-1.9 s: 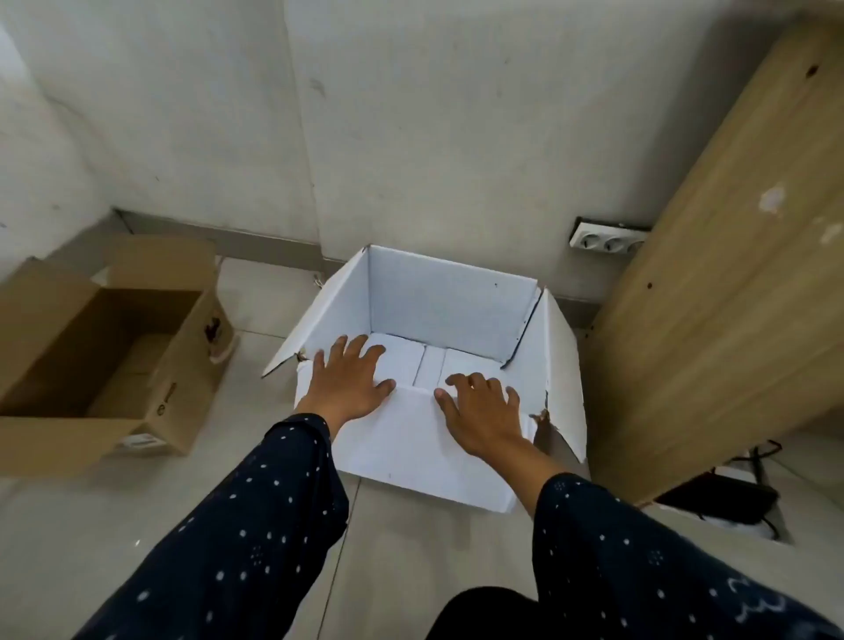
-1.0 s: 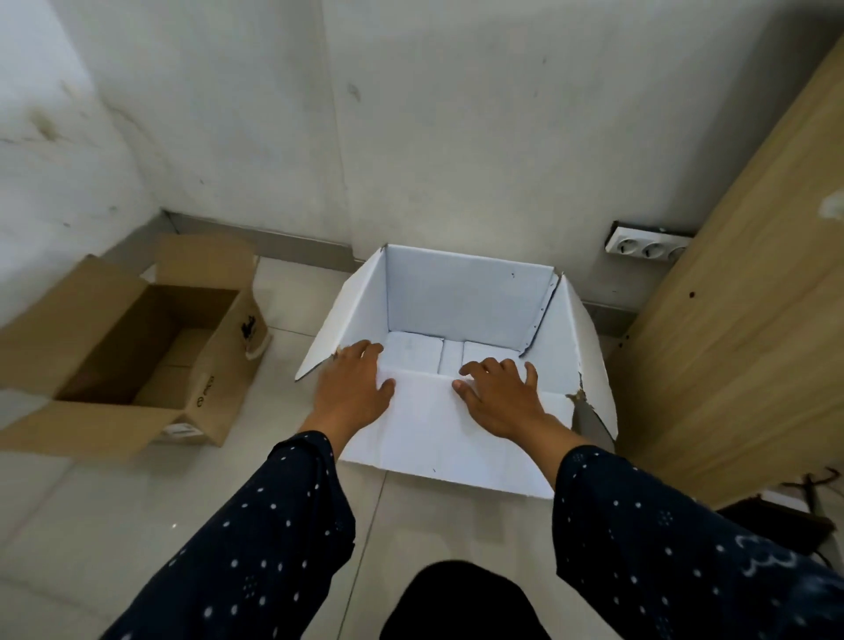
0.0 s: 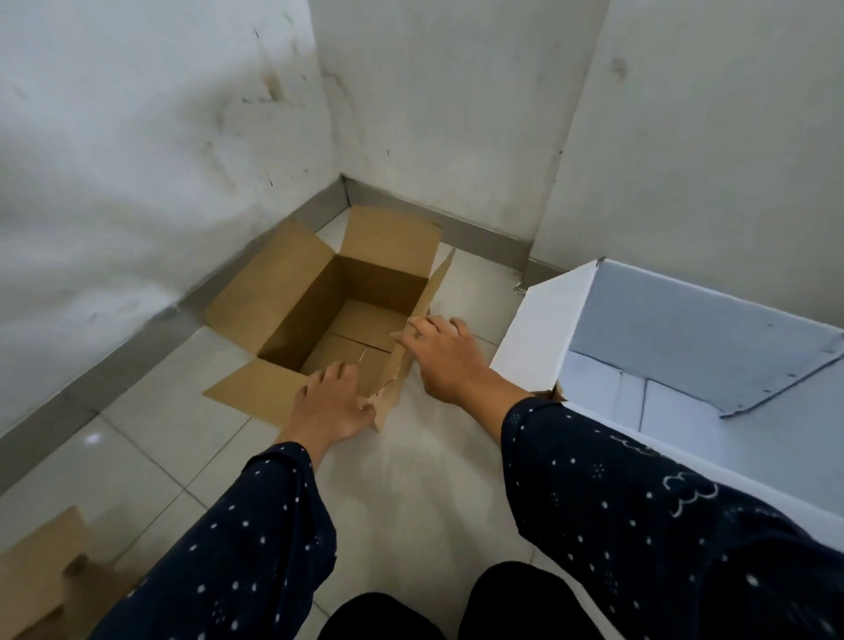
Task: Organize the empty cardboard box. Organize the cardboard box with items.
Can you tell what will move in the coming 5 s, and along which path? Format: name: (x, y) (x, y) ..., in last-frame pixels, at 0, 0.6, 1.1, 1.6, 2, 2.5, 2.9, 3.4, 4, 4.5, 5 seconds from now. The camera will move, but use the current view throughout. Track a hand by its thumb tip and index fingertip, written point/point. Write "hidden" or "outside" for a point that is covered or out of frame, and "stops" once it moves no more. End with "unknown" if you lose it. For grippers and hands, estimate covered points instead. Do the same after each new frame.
empty brown cardboard box: (340, 323) (362, 322) (343, 341) (347, 348) (392, 314) (395, 314) stops
small cardboard box with yellow printed contents: (50, 587) (50, 587) (50, 587) (50, 587) (50, 587) (50, 587) (50, 587) outside (195, 452) (189, 437) (149, 432)
left hand: (374, 404)/(355, 364) (353, 392)/(357, 370) (392, 358)/(400, 353) (333, 381)/(299, 368) (378, 369)/(360, 338) (253, 431)/(217, 400) outside outside (102, 572)/(6, 604) (150, 505)/(127, 463) (337, 401)/(323, 371)
right hand: (424, 367)/(393, 335) (448, 355)/(425, 330) (402, 389)/(401, 354) (369, 424)/(395, 401) (421, 382)/(440, 362) (320, 418)/(320, 385) outside/(128, 590) (150, 631)/(155, 601) (265, 439)/(250, 389) (282, 428)/(272, 405) (434, 381)/(430, 358)

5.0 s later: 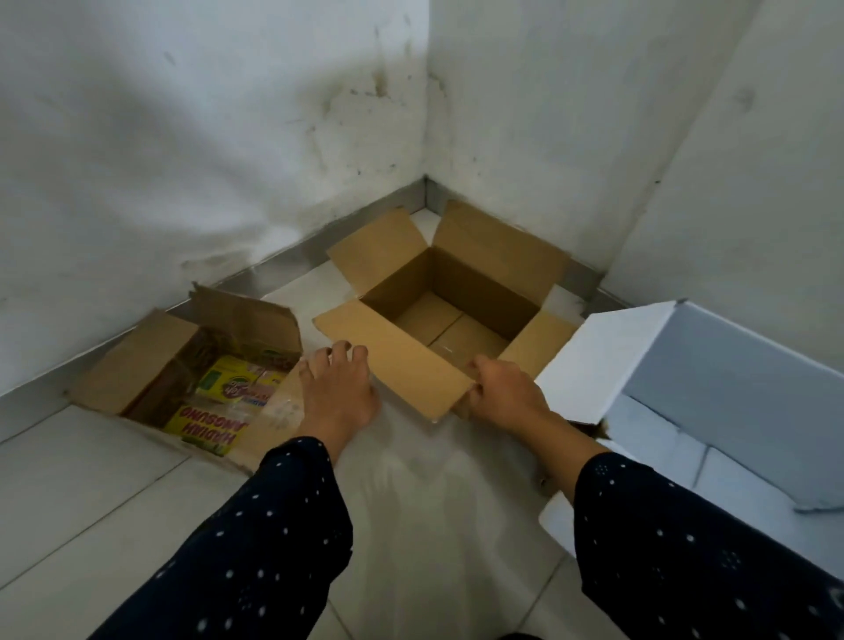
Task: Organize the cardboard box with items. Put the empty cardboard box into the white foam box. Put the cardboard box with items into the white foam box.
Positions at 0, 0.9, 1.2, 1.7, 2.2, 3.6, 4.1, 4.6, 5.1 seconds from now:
empty brown cardboard box: (448, 310) (432, 315) (428, 307) (430, 285) (489, 197) (746, 458) (729, 439) stops
left hand: (374, 383)/(367, 352) (368, 301)/(331, 296) (352, 279)/(337, 289) (344, 244)/(338, 263) (364, 124)/(365, 150) (653, 367)/(664, 323) (648, 383)/(643, 355) (520, 384)/(510, 347) (200, 413)/(191, 386)
right hand: (472, 386)/(472, 362) (483, 337)/(510, 317) (520, 332)/(558, 328) (530, 277)/(541, 268) (693, 205)/(714, 180) outside outside (742, 429)/(759, 394) (356, 401)/(372, 373)

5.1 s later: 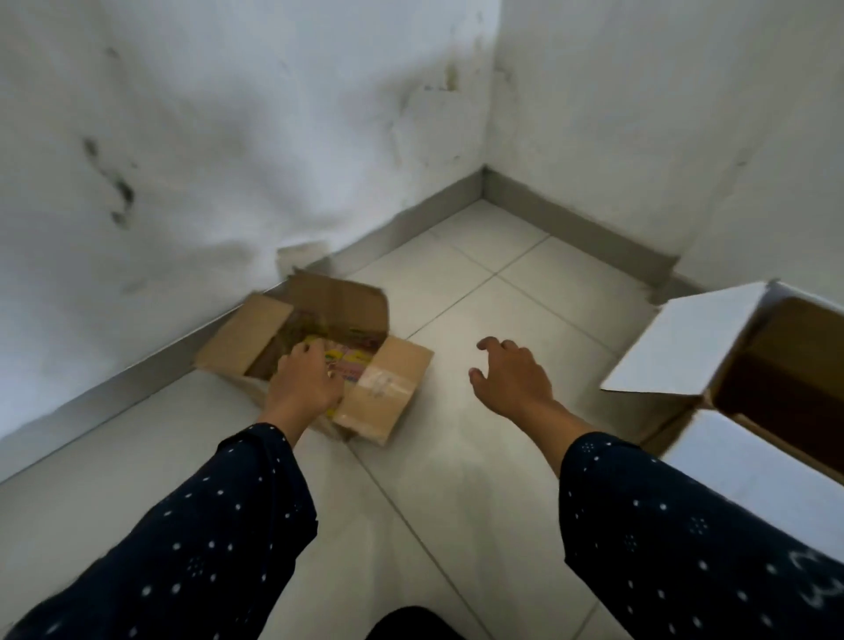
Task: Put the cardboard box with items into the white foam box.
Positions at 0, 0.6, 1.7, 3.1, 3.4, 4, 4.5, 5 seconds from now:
white box: (745, 409) (745, 409) (745, 409) (745, 409) (745, 409) outside outside outside
small cardboard box with yellow printed contents: (319, 359) (329, 366) (361, 346) outside outside outside stops
left hand: (337, 374)/(323, 352) (282, 374)/(275, 366) (270, 334)/(274, 335) outside (814, 337)/(795, 328) (746, 370)/(734, 340) (778, 348)/(775, 328) (795, 338)/(790, 314)
right hand: (474, 367)/(483, 343) (379, 413)/(409, 409) (442, 320)/(442, 320) outside outside outside outside outside

